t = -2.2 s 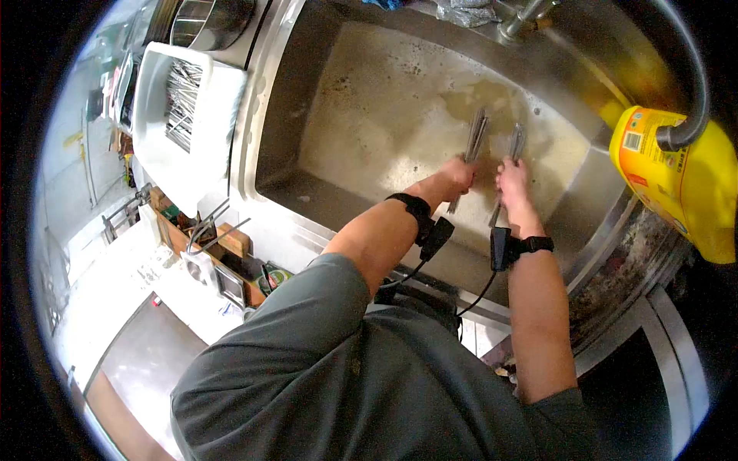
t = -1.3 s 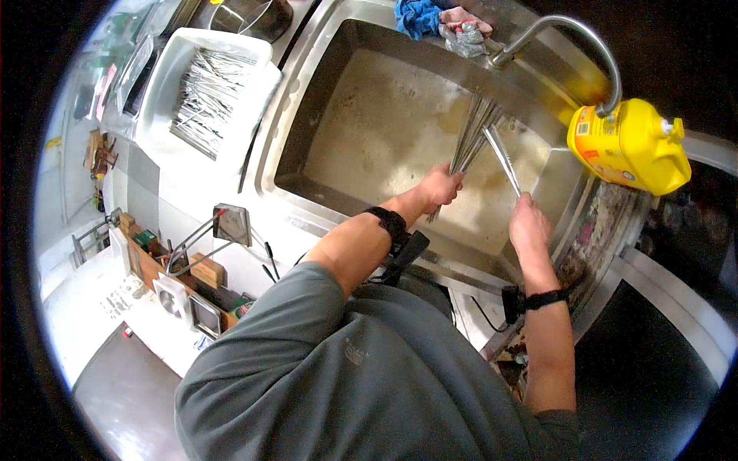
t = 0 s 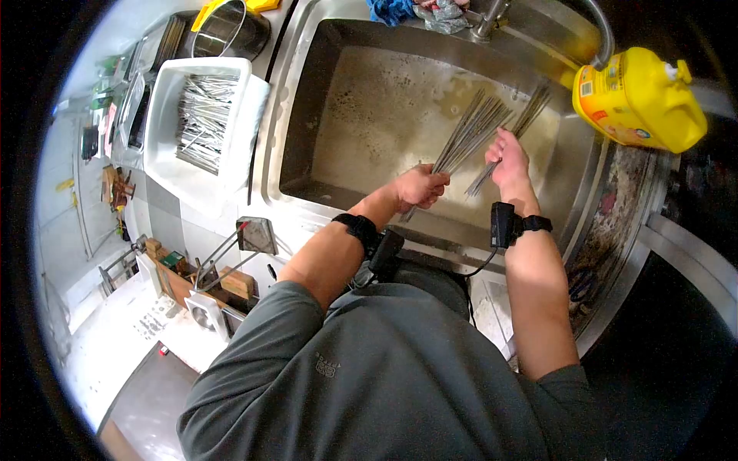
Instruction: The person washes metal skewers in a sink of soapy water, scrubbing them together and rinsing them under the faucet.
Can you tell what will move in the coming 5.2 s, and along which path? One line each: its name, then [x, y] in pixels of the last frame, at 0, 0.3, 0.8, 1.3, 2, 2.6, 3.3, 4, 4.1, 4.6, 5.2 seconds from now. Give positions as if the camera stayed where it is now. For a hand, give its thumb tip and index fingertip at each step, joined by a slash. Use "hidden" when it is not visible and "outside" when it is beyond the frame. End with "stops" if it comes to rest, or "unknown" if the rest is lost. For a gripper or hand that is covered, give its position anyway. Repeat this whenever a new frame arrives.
large bundle of metal skewers: [453, 151] [453, 147] [446, 146] [433, 144] [454, 146] [450, 144] [456, 147] [430, 133] [430, 132] [434, 133] [449, 151]
small bundle of metal skewers: [509, 141] [510, 139] [518, 140] [510, 144] [503, 139] [510, 135] [521, 139] [519, 148] [518, 148] [518, 156] [502, 139]
left hand: [450, 173]/[444, 182] [449, 171]/[442, 179] [442, 170]/[436, 179] [430, 168]/[428, 173] [453, 172]/[450, 176] [452, 168]/[447, 172] [453, 172]/[446, 177] [429, 163]/[424, 170] [432, 158]/[429, 163] [439, 156]/[433, 160] [437, 174]/[431, 175]
right hand: [502, 126]/[503, 133] [503, 124]/[505, 133] [514, 122]/[512, 129] [494, 146]/[496, 157] [495, 128]/[492, 127] [503, 125]/[499, 126] [516, 123]/[513, 124] [513, 161]/[517, 159] [509, 159]/[514, 159] [515, 156]/[516, 162] [502, 142]/[505, 139]

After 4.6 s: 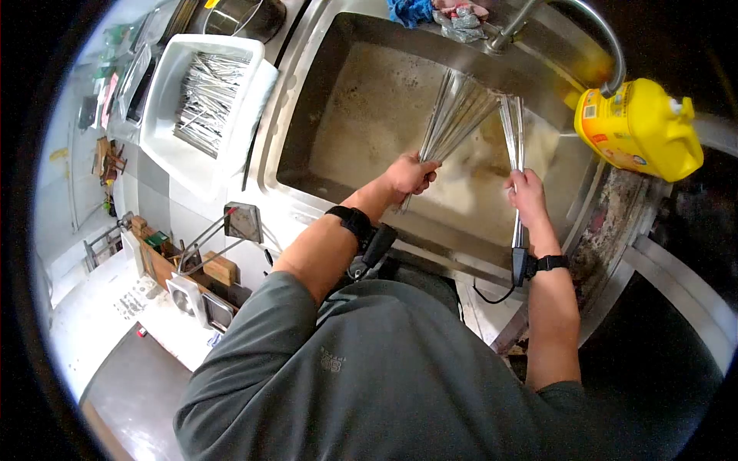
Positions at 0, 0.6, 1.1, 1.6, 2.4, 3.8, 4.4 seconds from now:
large bundle of metal skewers: [438, 138] [450, 157] [464, 142] [447, 134] [455, 135] [431, 146] [420, 144]
small bundle of metal skewers: [517, 168] [502, 150] [499, 161] [517, 172] [523, 175] [507, 162] [527, 144]
left hand: [440, 161]/[434, 164] [437, 178]/[430, 178] [457, 164]/[453, 165] [440, 149]/[436, 152] [459, 137]/[461, 144] [439, 165]/[437, 166] [423, 167]/[422, 168]
right hand: [514, 168]/[514, 174] [502, 153]/[505, 151] [506, 172]/[507, 169] [520, 179]/[522, 177] [521, 178]/[521, 183] [505, 167]/[509, 169] [526, 146]/[529, 150]

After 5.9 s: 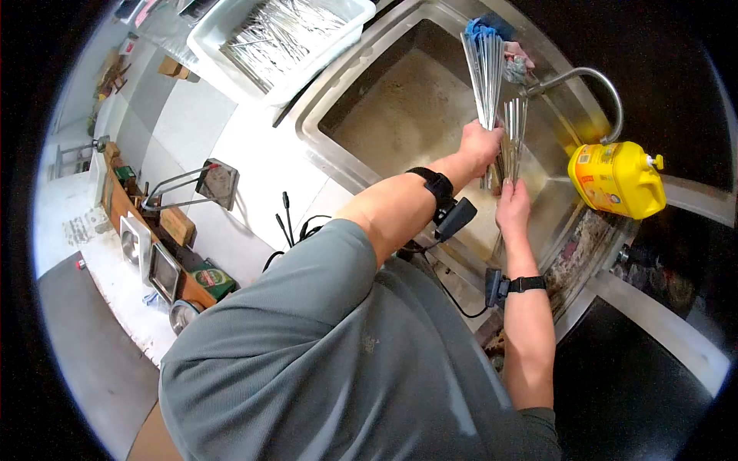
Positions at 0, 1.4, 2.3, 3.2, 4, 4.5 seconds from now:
large bundle of metal skewers: [488, 109] [480, 102] [474, 143] [488, 138] [487, 133] [485, 129]
small bundle of metal skewers: [511, 175] [510, 170] [525, 193] [514, 192] [517, 191] [518, 187]
left hand: [502, 128]/[498, 126] [499, 113]/[495, 117] [482, 158]/[475, 163] [506, 155]/[501, 156] [504, 149]/[499, 151] [501, 143]/[497, 145]
right hand: [508, 178]/[506, 186] [507, 174]/[506, 185] [523, 194]/[522, 202] [512, 198]/[508, 205] [516, 193]/[515, 202] [518, 190]/[516, 198]

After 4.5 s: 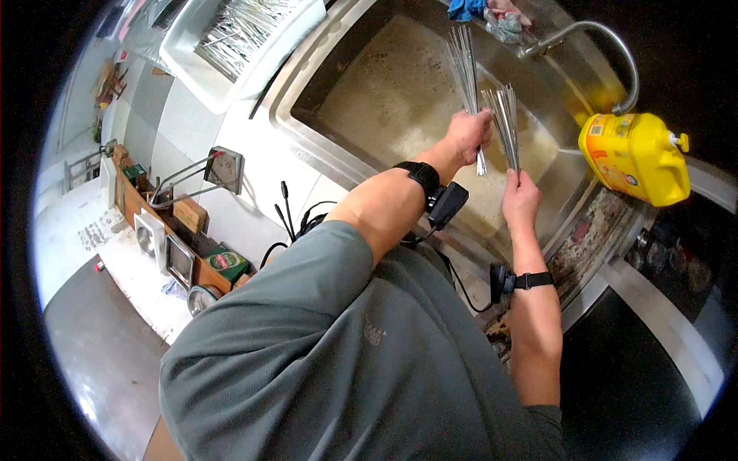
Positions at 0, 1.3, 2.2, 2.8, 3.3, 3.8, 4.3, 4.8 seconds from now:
large bundle of metal skewers: [470, 98] [458, 78] [444, 118] [462, 109] [416, 74] [389, 60] [423, 83] [422, 93]
small bundle of metal skewers: [513, 164] [513, 156] [530, 178] [503, 142] [450, 76] [389, 61] [426, 85] [426, 94]
left hand: [491, 112]/[485, 116] [477, 81]/[470, 86] [457, 128]/[454, 133] [468, 126]/[467, 137] [415, 97]/[419, 112] [391, 111]/[400, 105] [408, 65]/[404, 71] [412, 58]/[413, 64]
right hand: [513, 167]/[513, 177] [511, 159]/[512, 169] [529, 177]/[527, 183] [498, 144]/[496, 154] [438, 68]/[438, 76] [372, 58]/[379, 64] [412, 83]/[416, 94] [419, 90]/[418, 101]

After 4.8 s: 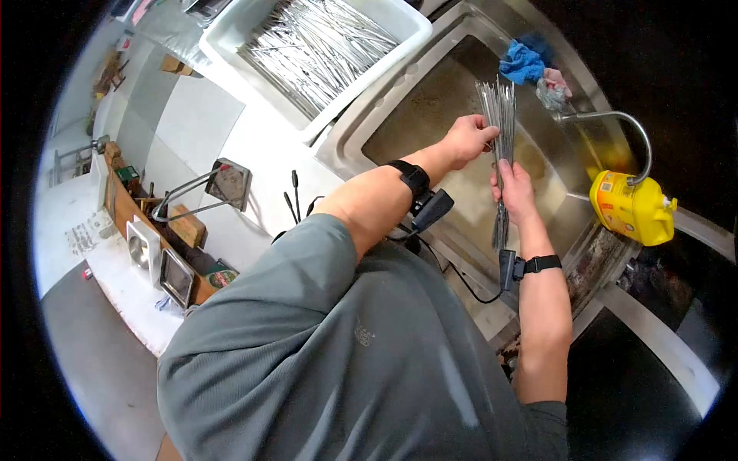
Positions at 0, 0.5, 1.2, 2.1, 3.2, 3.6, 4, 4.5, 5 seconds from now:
large bundle of metal skewers: [502, 161] [494, 163] [493, 161] [492, 155] [491, 157] [490, 155] [493, 155] [496, 154] [514, 185]
small bundle of metal skewers: [505, 163] [498, 165] [498, 162] [497, 156] [497, 159] [496, 157] [498, 157] [501, 157] [517, 186]
left hand: [497, 128]/[495, 132] [493, 124]/[493, 121] [490, 117]/[490, 119] [483, 106]/[486, 106] [482, 113]/[478, 110] [474, 113]/[468, 108] [484, 113]/[484, 117] [483, 101]/[484, 106] [473, 85]/[475, 89]
right hand: [501, 159]/[497, 167] [492, 160]/[490, 168] [492, 155]/[490, 166] [488, 153]/[489, 158] [488, 157]/[490, 163] [489, 155]/[491, 161] [491, 157]/[495, 161] [494, 155]/[499, 159] [509, 184]/[514, 185]

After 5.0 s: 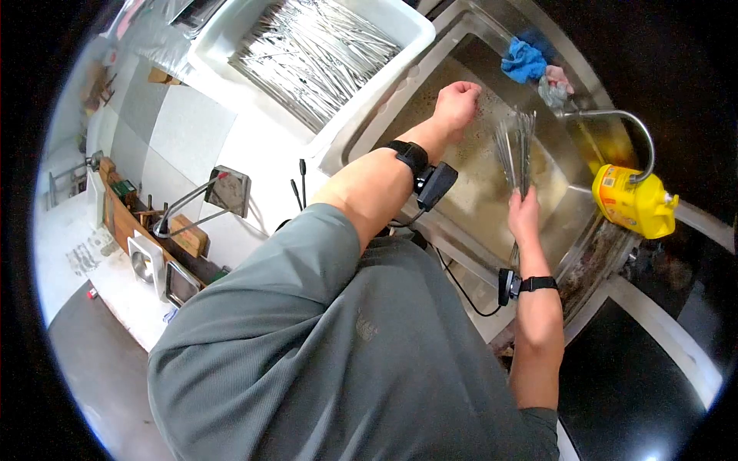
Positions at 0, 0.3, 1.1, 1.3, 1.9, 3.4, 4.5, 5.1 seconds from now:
large bundle of metal skewers: [520, 187] [537, 203] [549, 216] [547, 213] [548, 142] hidden hidden hidden
small bundle of metal skewers: [524, 188] [541, 205] [552, 218] [550, 214] [551, 142] hidden hidden hidden
left hand: [478, 89]/[480, 93] [468, 129]/[463, 125] [481, 148]/[484, 129] [475, 152]/[480, 138] [453, 152]/[453, 147] [436, 169]/[434, 168] [437, 162]/[432, 164] [448, 154]/[440, 157]
right hand: [516, 187]/[520, 187] [535, 202]/[536, 205] [544, 219]/[547, 219] [542, 217]/[544, 218] [549, 150]/[555, 142] [442, 43]/[449, 32] [472, 146]/[485, 126] [471, 144]/[477, 125]

